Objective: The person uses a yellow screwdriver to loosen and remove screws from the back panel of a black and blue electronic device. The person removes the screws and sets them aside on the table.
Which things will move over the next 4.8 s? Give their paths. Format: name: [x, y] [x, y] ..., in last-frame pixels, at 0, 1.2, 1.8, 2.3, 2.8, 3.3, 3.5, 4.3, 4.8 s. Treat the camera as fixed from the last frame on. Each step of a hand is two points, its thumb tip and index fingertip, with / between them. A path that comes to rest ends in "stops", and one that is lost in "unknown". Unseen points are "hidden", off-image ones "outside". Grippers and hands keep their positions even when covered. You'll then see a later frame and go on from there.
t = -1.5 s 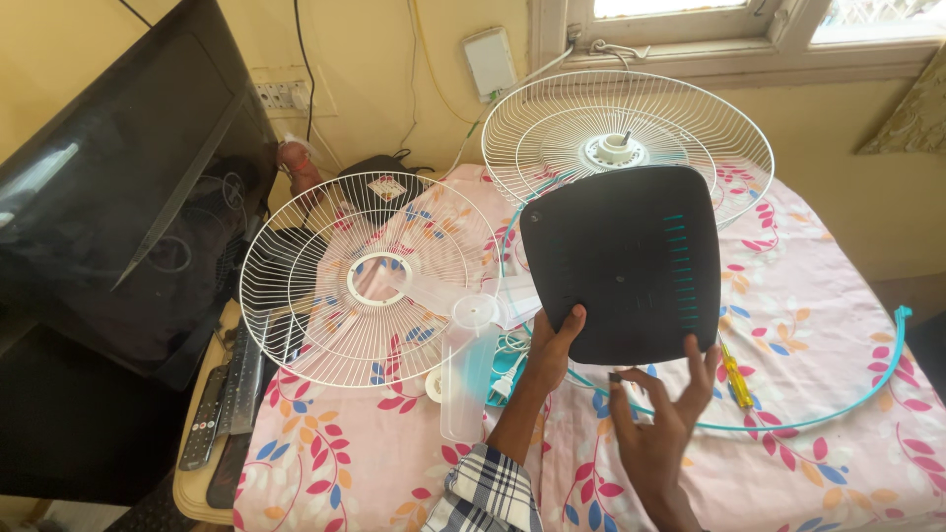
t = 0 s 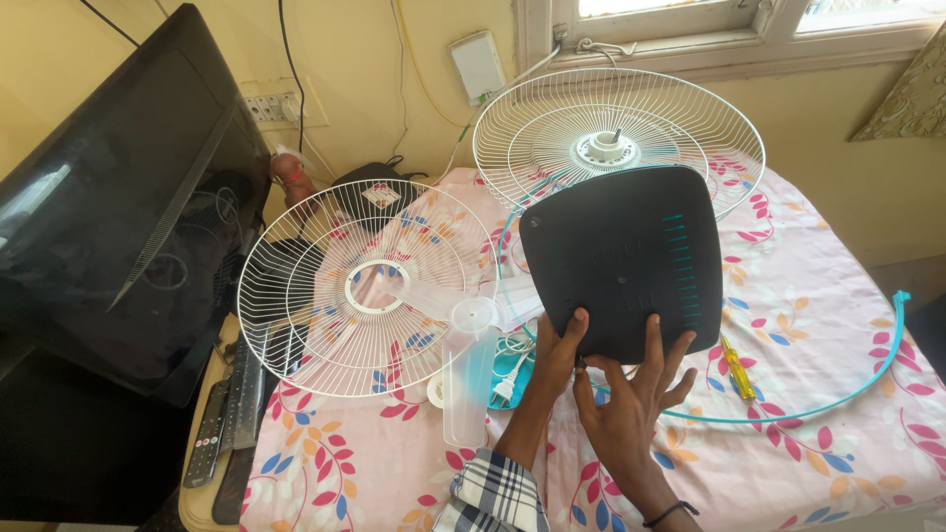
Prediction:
yellow screwdriver: [736, 369] [736, 369] [736, 369] [736, 369] [736, 369] [731, 355] [726, 355] [616, 406] [607, 406]
left hand: [581, 309]/[591, 304] [590, 312]/[593, 300] [593, 309]/[595, 306] [588, 313]/[592, 298] [575, 309]/[583, 299] [569, 308]/[570, 291] [570, 308]/[563, 290] [564, 308]/[566, 292] [565, 308]/[570, 294]
right hand: [582, 376]/[587, 368] [593, 369]/[635, 341] [593, 368]/[651, 327] [591, 365]/[660, 317] [592, 375]/[644, 343] [715, 364]/[751, 341] [719, 366]/[734, 351] [612, 415]/[622, 402] [607, 415]/[613, 399]

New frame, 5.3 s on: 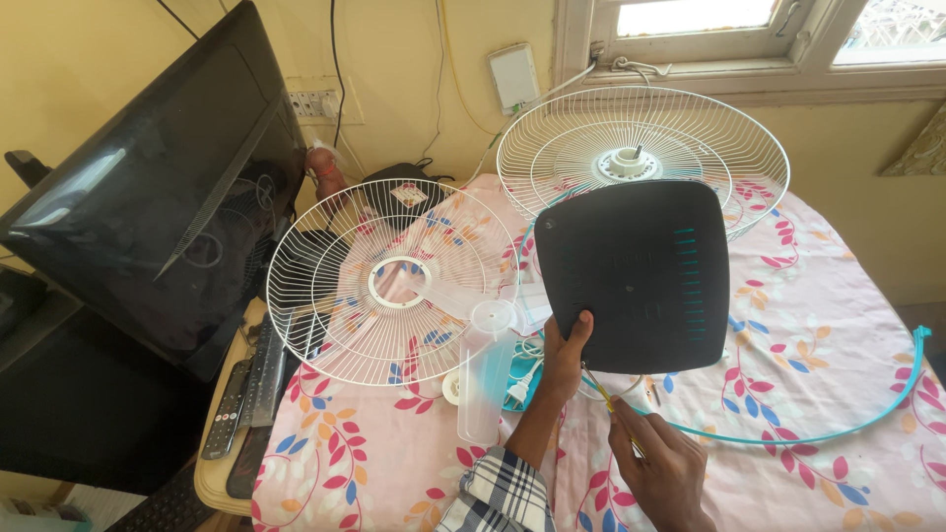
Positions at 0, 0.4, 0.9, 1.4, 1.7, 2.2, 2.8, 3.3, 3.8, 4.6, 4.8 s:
table fan with black and blue base: [633, 275] [639, 277] [642, 282] [643, 283] [640, 282] [650, 287] [648, 286] [647, 284] [639, 280] [679, 271] [679, 269]
yellow screwdriver: [618, 414] [614, 409] [608, 400] [615, 402] [615, 399] [611, 394] [617, 406] [640, 404] [701, 411] [677, 370] [678, 369]
small screw with black rubber foot: [584, 365] [584, 365] [584, 365] hidden hidden hidden hidden hidden hidden [617, 367] [617, 366]
left hand: [585, 314]/[593, 304] [591, 315]/[597, 305] [594, 320]/[600, 308] [594, 319]/[600, 305] [587, 317]/[598, 302] [577, 318]/[604, 306] [576, 318]/[601, 307] [571, 315]/[595, 301] [565, 312]/[593, 294] [612, 370]/[618, 304] [617, 372]/[620, 301]
right hand: [617, 421]/[619, 399] [611, 418]/[620, 398] [607, 422]/[612, 399] [607, 419]/[617, 401] [618, 428]/[619, 403] [617, 425]/[618, 395] [619, 425]/[626, 412] [637, 414]/[650, 394] [645, 402]/[709, 389] [620, 376]/[683, 357] [623, 378]/[683, 355]

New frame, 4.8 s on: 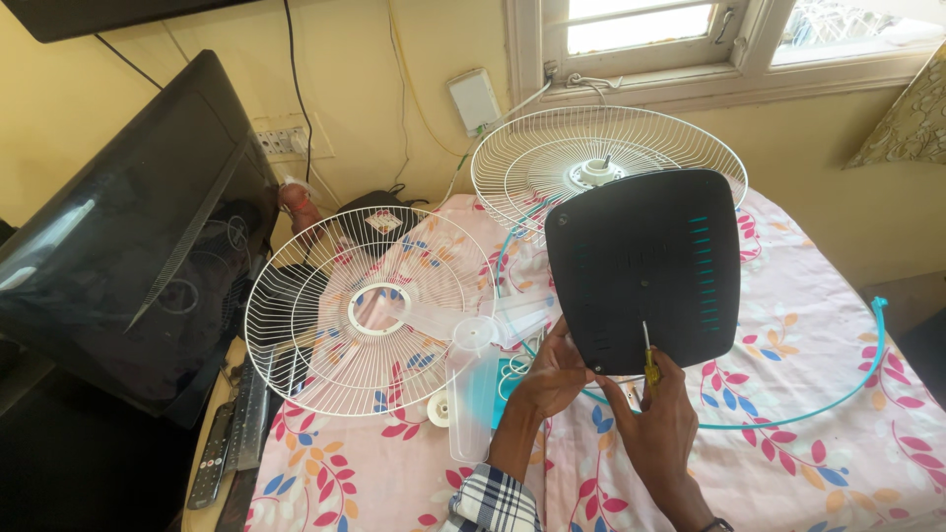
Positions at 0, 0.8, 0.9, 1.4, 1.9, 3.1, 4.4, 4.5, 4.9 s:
table fan with black and blue base: [643, 269] [643, 268] [643, 268] [645, 268] [644, 268] [648, 268] [660, 275] stops
yellow screwdriver: [650, 366] [633, 413] [633, 412] [633, 408] [628, 396] [630, 392] [629, 389] [628, 388] [641, 400]
right hand: [601, 381]/[656, 353] [635, 428]/[642, 405] [634, 429]/[642, 406] [630, 422]/[636, 399] [628, 416]/[630, 390] [623, 401]/[643, 391] [643, 415]/[635, 393] [645, 413]/[633, 392] [630, 406]/[638, 388]

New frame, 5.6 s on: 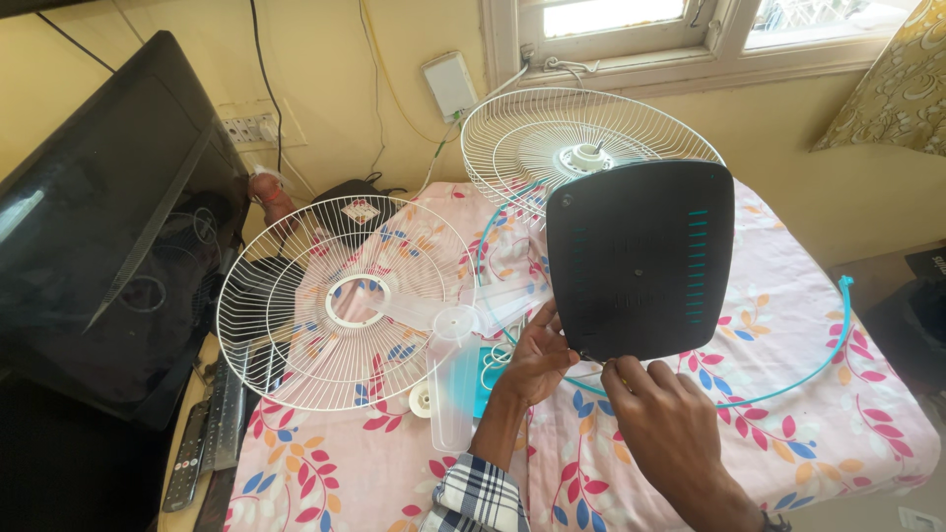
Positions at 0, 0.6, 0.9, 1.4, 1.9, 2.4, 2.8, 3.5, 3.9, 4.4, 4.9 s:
table fan with black and blue base: [639, 259] [667, 266] [671, 271] [684, 280] [675, 272] [677, 272] [680, 276] [659, 275] [644, 263] [625, 262] [626, 263]
yellow screwdriver: [608, 368] [608, 367] [607, 365] [618, 374] [605, 363] [622, 383] [620, 375] [616, 389] [612, 394] [618, 391] [585, 388]
left hand: [577, 355]/[573, 291] [577, 350]/[576, 291] [575, 346]/[572, 290] [586, 342]/[585, 294] [578, 335]/[579, 291] [578, 334]/[578, 290] [579, 334]/[582, 292] [588, 324]/[592, 308] [573, 321]/[578, 300] [551, 312]/[553, 294] [551, 313]/[553, 294]
right hand: [631, 395]/[619, 369] [610, 379]/[622, 372] [611, 375]/[621, 369] [634, 406]/[620, 369] [616, 380]/[609, 365] [619, 393]/[617, 371] [638, 415]/[622, 375] [620, 416]/[605, 379] [610, 412]/[615, 389] [610, 404]/[624, 389] [589, 410]/[595, 384]

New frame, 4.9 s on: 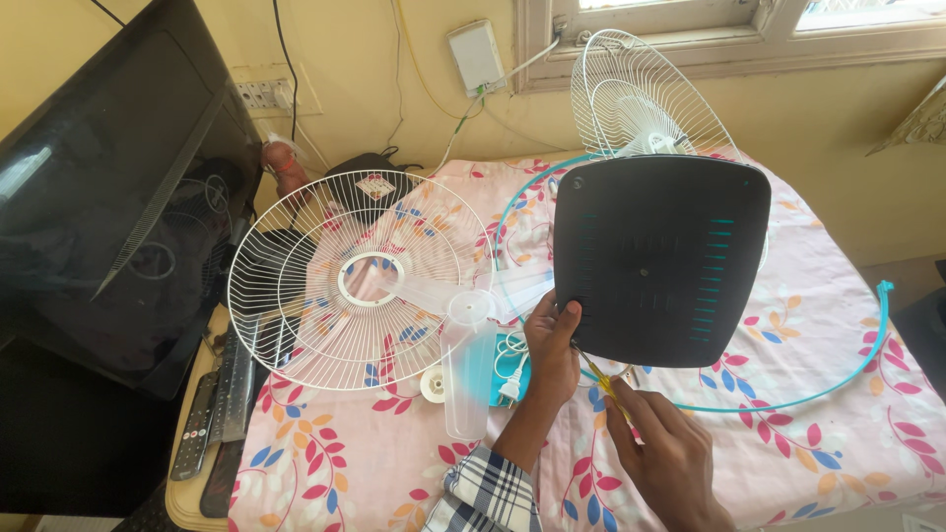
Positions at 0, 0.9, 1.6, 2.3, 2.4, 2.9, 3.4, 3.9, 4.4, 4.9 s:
table fan with black and blue base: [658, 257] [673, 263] [691, 271] [692, 273] [690, 276] [698, 280] [694, 275] stops
yellow screwdriver: [608, 386] [602, 379] [626, 379] [642, 385] [641, 389] [634, 376] [647, 402] [625, 376] [629, 390] [643, 401]
left hand: [575, 305]/[577, 285] [587, 313]/[602, 295] [607, 319]/[616, 300] [614, 321]/[617, 300] [613, 323]/[618, 300] [623, 326]/[622, 307] [616, 318]/[620, 301] stops
right hand: [611, 408]/[619, 382] [599, 401]/[610, 379] [642, 416]/[633, 368] [629, 395]/[638, 375] [631, 398]/[640, 375] [637, 382]/[640, 378] [635, 405]/[637, 380] [636, 421]/[628, 373] [630, 396]/[623, 383] [633, 404]/[633, 377]

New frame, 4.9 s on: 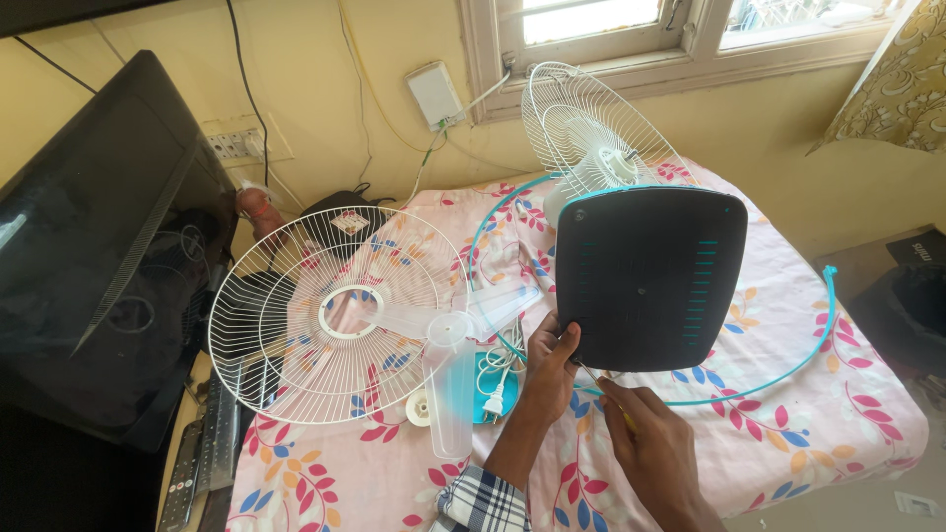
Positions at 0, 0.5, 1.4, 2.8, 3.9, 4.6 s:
table fan with black and blue base: [647, 275] [653, 278] [653, 281] [626, 236] stops
yellow screwdriver: [615, 402] [601, 385] [604, 400] [621, 407] [586, 368] [586, 367]
left hand: [575, 324]/[584, 306] [579, 327]/[585, 306] [580, 326]/[590, 311] [545, 332]/[536, 280] stops
right hand: [606, 406]/[603, 380] [612, 414]/[602, 377] [603, 413]/[599, 400] [611, 412]/[620, 391] [592, 388]/[592, 365] [592, 390]/[593, 366]

